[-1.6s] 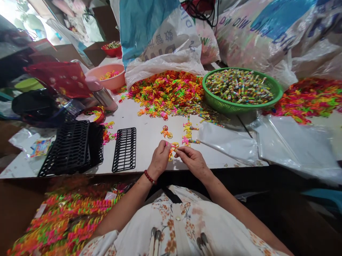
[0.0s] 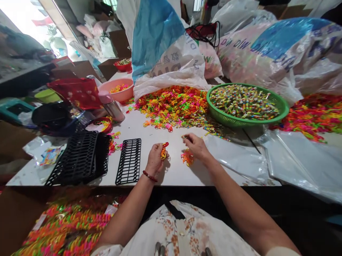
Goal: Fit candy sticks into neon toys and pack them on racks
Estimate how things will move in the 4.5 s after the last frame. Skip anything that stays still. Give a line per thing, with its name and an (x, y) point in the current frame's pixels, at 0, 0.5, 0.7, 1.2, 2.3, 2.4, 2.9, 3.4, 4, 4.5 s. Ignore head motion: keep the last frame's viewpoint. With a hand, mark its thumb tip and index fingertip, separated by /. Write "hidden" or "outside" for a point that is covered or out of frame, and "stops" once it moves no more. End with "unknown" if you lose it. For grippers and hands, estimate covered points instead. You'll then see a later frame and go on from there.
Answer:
orange toy bicycle with red wheel: (164, 151) (174, 158) (175, 159) (175, 161) (188, 157) (188, 157) hidden hidden hidden hidden
pink toy bicycle: hidden hidden hidden hidden (151, 136) (152, 136) (167, 148) (167, 158) (173, 160) (173, 165)
striped candy stick: (185, 137) (181, 156) (182, 157) (178, 164) hidden hidden hidden hidden hidden hidden
striped candy stick: hidden hidden hidden hidden hidden (184, 123) (177, 150) (182, 158) (181, 162) (179, 169)
left hand: (164, 143)/(162, 146) (172, 148)/(170, 152) (173, 149)/(172, 153) (176, 151)/(175, 157) (150, 132)/(147, 134) (150, 134)/(146, 136) (165, 145)/(163, 143) (166, 150)/(166, 155) (172, 154)/(171, 158) (173, 156)/(172, 162)
right hand: (184, 138)/(182, 138) (179, 158)/(176, 158) (180, 158)/(177, 161) (179, 165)/(176, 171) (185, 125)/(185, 123) (182, 127)/(183, 125) (171, 152)/(176, 157) (175, 160)/(175, 162) (176, 163)/(175, 165) (176, 169)/(175, 173)

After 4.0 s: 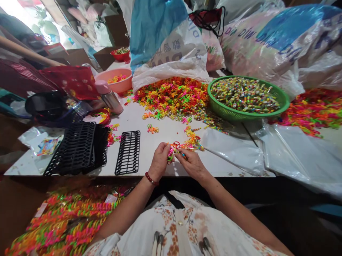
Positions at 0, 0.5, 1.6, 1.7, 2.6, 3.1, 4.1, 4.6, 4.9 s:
pink toy bicycle: (173, 151) (173, 156) (180, 143) (180, 143) (180, 143) (180, 143) hidden hidden hidden
orange and green toy bicycle: (153, 129) (153, 129) (156, 141) (157, 146) (171, 151) (171, 151) (186, 148) hidden hidden
striped candy stick: (181, 154) (178, 160) hidden hidden hidden hidden hidden hidden hidden
left hand: (172, 145)/(170, 149) (172, 147)/(172, 153) (156, 142)/(156, 135) (159, 144)/(157, 141) (167, 143)/(168, 145) (166, 144)/(167, 146) (164, 133)/(164, 137) (161, 120)/(161, 116) (156, 125)/(158, 125)
right hand: (176, 154)/(174, 157) (176, 160)/(174, 164) (176, 154)/(176, 156) (176, 154)/(177, 155) (177, 151)/(177, 150) (177, 151)/(177, 151) (194, 138)/(192, 136) (169, 117)/(173, 116) (168, 127)/(166, 118)

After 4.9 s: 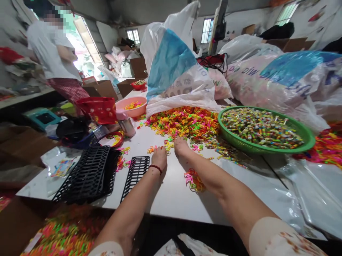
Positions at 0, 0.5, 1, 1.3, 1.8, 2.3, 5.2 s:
green toy bicycle with red wheel: hidden (160, 156) (176, 185) (176, 188) (176, 188) (176, 190) (190, 186)
orange and pink toy bicycle: hidden hidden (153, 153) (153, 153) (153, 153) (153, 153) (176, 202)
striped candy stick: hidden (177, 150) (188, 187) (187, 191) (186, 190) (184, 194) hidden
left hand: (166, 152)/(167, 152) (161, 153)/(158, 155) (172, 181)/(173, 182) (179, 184)/(176, 180) (174, 178)/(173, 183) (176, 178)/(175, 184) (177, 194)/(172, 191)
right hand: (178, 154)/(176, 144) (174, 152)/(176, 157) (184, 189)/(182, 186) (183, 192)/(180, 190) (182, 191)/(179, 189) (180, 193)/(177, 196) (240, 244)/(236, 235)

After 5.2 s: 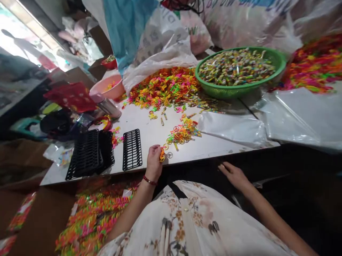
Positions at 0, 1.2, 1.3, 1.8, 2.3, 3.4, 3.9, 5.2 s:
orange and pink toy bicycle: (164, 153) (163, 152) (164, 149) (163, 144) (159, 142) (159, 142) (159, 142) hidden
yellow toy bicycle: (153, 114) (153, 114) (153, 114) (153, 114) (153, 114) (148, 131) (148, 130) (155, 138)
striped candy stick: (162, 122) (162, 122) (162, 122) (162, 122) (162, 122) (160, 126) (165, 135) (165, 135)
striped candy stick: (166, 117) (166, 117) (166, 117) (166, 117) (166, 117) (163, 125) hidden hidden
left hand: (162, 146)/(160, 146) (157, 148)/(157, 145) (158, 146)/(157, 144) (157, 141)/(157, 139) (150, 123)/(151, 119) (145, 128)/(143, 128) (151, 130)/(148, 131) (149, 127)/(151, 132)
right hand: (218, 166)/(216, 163) (165, 156)/(163, 160) (165, 154)/(162, 155) (163, 151)/(161, 152) (161, 128)/(163, 124) (158, 128)/(159, 125) (160, 138)/(164, 141) (163, 137)/(162, 136)

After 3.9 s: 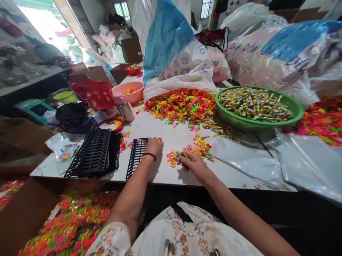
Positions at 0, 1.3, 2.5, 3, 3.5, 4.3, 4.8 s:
yellow toy bicycle: (160, 142) (171, 154) (177, 153) (182, 154) (184, 152) hidden hidden
left hand: (162, 143)/(160, 143) (169, 142)/(168, 146) unknown
right hand: (178, 156)/(180, 159) (181, 156)/(178, 154) (182, 159)/(176, 153) (188, 157)/(183, 151) (192, 160)/(186, 159) (186, 159)/(185, 162) (186, 163)/(184, 167)

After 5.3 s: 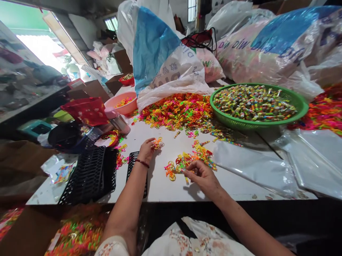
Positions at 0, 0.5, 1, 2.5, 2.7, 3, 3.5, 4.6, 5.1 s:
black plastic rack: (136, 172) (136, 172) (136, 172) (136, 172) (136, 172) (136, 173) (153, 163) (154, 160) (153, 164)
neon orange toy bicycle: (158, 144) (170, 169) (179, 177) (174, 178) (171, 177) (169, 174) (178, 163) (135, 173) (132, 173)
striped candy stick: (186, 177) (184, 173) (185, 175) (180, 182) (178, 185) hidden hidden hidden hidden
left hand: (156, 143)/(155, 139) (168, 168)/(168, 164) (176, 172)/(175, 169) unknown
right hand: (184, 170)/(188, 171) (183, 172)/(180, 168) (183, 178)/(179, 172) (179, 186)/(175, 181) (178, 189)/(175, 186) (174, 184)/(175, 189) (170, 171)/(172, 170) (136, 177)/(134, 179) (174, 161)/(173, 159)

